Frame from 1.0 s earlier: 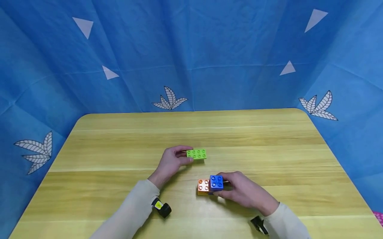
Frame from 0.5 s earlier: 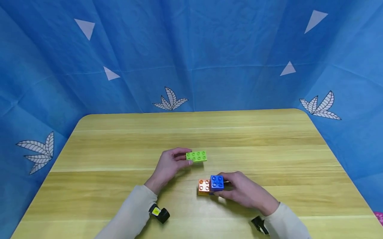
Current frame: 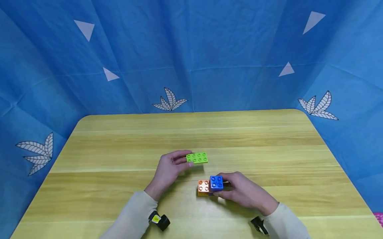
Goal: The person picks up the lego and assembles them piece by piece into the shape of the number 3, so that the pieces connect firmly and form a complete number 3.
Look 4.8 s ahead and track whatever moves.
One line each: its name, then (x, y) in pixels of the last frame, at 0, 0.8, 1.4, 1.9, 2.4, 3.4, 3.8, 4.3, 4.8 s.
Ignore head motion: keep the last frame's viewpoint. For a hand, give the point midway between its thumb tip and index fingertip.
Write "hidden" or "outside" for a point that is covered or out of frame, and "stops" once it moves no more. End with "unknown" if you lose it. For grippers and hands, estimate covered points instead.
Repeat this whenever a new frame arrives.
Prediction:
lime green flat lego plate: (197, 158) (198, 160) (200, 164) (202, 169) (203, 171) (209, 180) (209, 180) (211, 182) (211, 182)
left hand: (194, 158) (194, 159) (196, 164) (199, 169) (198, 171) (206, 179) (206, 180) stops

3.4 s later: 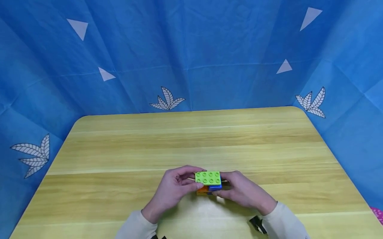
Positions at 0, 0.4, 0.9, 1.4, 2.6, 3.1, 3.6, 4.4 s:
lime green flat lego plate: (208, 178) (207, 178) (210, 180) (210, 180) (209, 180) (208, 181) (208, 182) (212, 155)
blue, orange and yellow lego stack: (209, 189) (209, 189) (209, 189) (209, 189) (209, 189) (209, 189) (207, 194) (210, 180)
left hand: (205, 177) (205, 178) (207, 180) (206, 180) (206, 181) (204, 184) (203, 189) (206, 171)
right hand: (211, 187) (211, 188) (211, 189) (211, 188) (211, 182) (210, 183) (211, 183) (216, 154)

